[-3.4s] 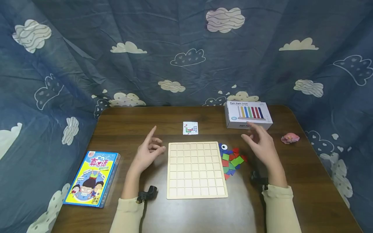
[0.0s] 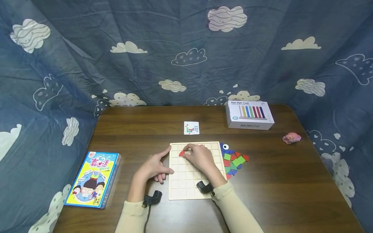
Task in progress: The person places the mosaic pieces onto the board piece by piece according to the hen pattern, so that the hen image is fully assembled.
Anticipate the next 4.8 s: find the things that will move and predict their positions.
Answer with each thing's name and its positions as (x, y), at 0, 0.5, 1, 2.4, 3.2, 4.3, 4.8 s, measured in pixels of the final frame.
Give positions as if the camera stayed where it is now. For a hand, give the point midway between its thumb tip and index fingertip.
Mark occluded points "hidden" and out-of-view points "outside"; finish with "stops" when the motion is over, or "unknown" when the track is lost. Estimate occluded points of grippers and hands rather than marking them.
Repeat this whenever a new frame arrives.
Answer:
white eye piece: (226, 147) (226, 147) hidden (225, 147) (226, 144) (182, 159) (181, 160)
right hand: (188, 152) (189, 150) (221, 139) (230, 146) (231, 144) (187, 158) (186, 159)

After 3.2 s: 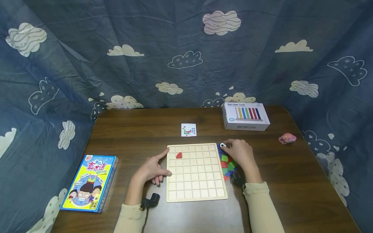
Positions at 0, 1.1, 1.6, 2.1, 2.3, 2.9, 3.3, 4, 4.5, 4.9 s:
white eye piece: (223, 146) (179, 161) stops
right hand: (228, 145) (185, 160) (184, 161) (184, 161) (184, 160) (239, 145) (244, 152) (239, 151) stops

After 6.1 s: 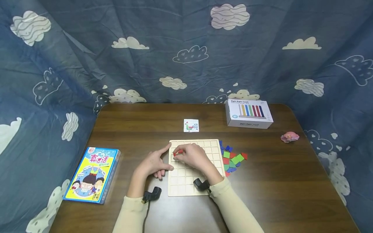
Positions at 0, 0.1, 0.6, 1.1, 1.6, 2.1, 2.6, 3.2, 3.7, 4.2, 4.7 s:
right hand: (180, 155) (179, 156) (179, 155) (181, 155) (180, 156) (179, 157) (180, 156) (179, 156) (215, 141) (238, 146) (236, 151)

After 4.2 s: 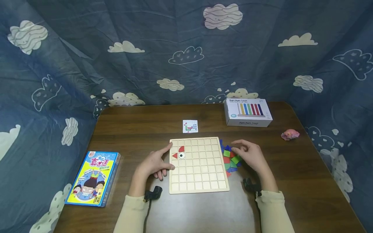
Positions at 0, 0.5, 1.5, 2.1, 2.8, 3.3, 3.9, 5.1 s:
light green square piece: (227, 153) (227, 153) (227, 153) (212, 148) (183, 162) stops
right hand: (237, 146) (235, 150) (233, 153) (218, 150) (189, 161) (188, 160) (202, 154) (245, 157)

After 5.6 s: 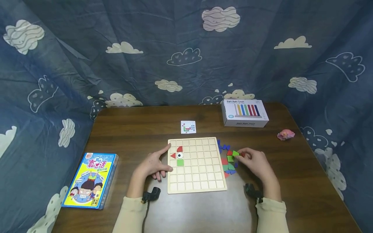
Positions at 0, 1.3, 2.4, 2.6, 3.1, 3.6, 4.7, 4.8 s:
light green square piece: (235, 154) (181, 169) stops
right hand: (241, 155) (187, 169) (190, 165) (208, 155) (236, 165) (237, 162) stops

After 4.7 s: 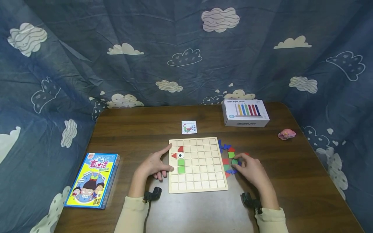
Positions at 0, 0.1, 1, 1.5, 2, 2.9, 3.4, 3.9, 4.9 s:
green quarter-circle piece: (234, 162) (234, 162) (231, 160) (228, 158) (197, 163) (182, 177) stops
right hand: (239, 161) (240, 161) (237, 160) (234, 159) (203, 165) (189, 177) (189, 176) (208, 161) (238, 153)

